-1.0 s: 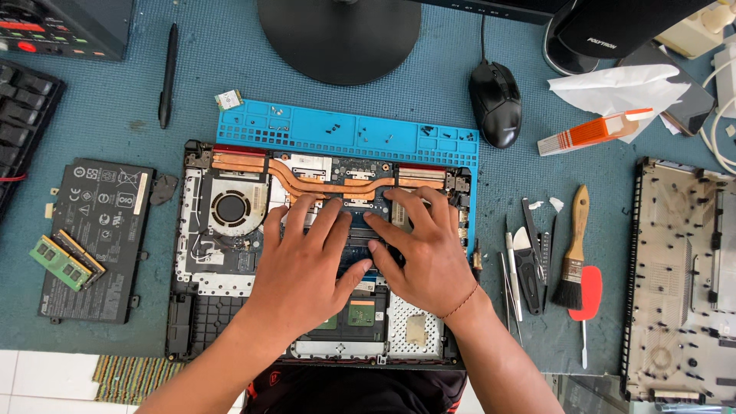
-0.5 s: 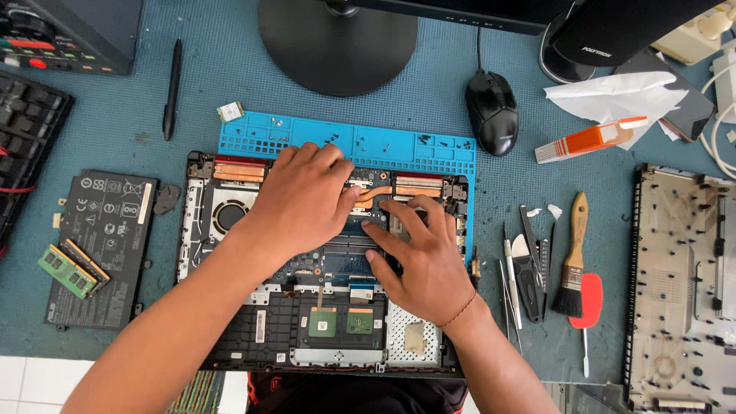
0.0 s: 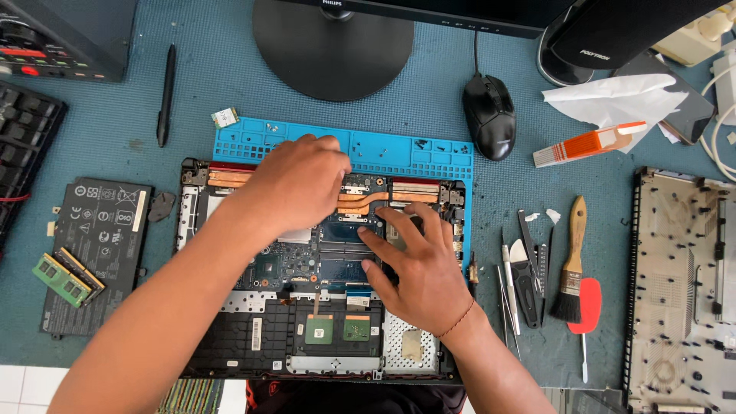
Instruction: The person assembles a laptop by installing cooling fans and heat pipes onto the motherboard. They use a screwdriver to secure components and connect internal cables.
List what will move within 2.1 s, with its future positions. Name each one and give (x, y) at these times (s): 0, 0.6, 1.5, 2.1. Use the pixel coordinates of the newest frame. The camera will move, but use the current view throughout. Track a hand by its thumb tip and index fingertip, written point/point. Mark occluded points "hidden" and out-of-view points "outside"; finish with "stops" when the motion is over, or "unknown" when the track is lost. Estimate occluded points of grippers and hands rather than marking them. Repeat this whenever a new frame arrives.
left hand: (338, 175)/(337, 182) (310, 159)/(328, 169) (269, 158)/(280, 169) (266, 149)/(285, 169)

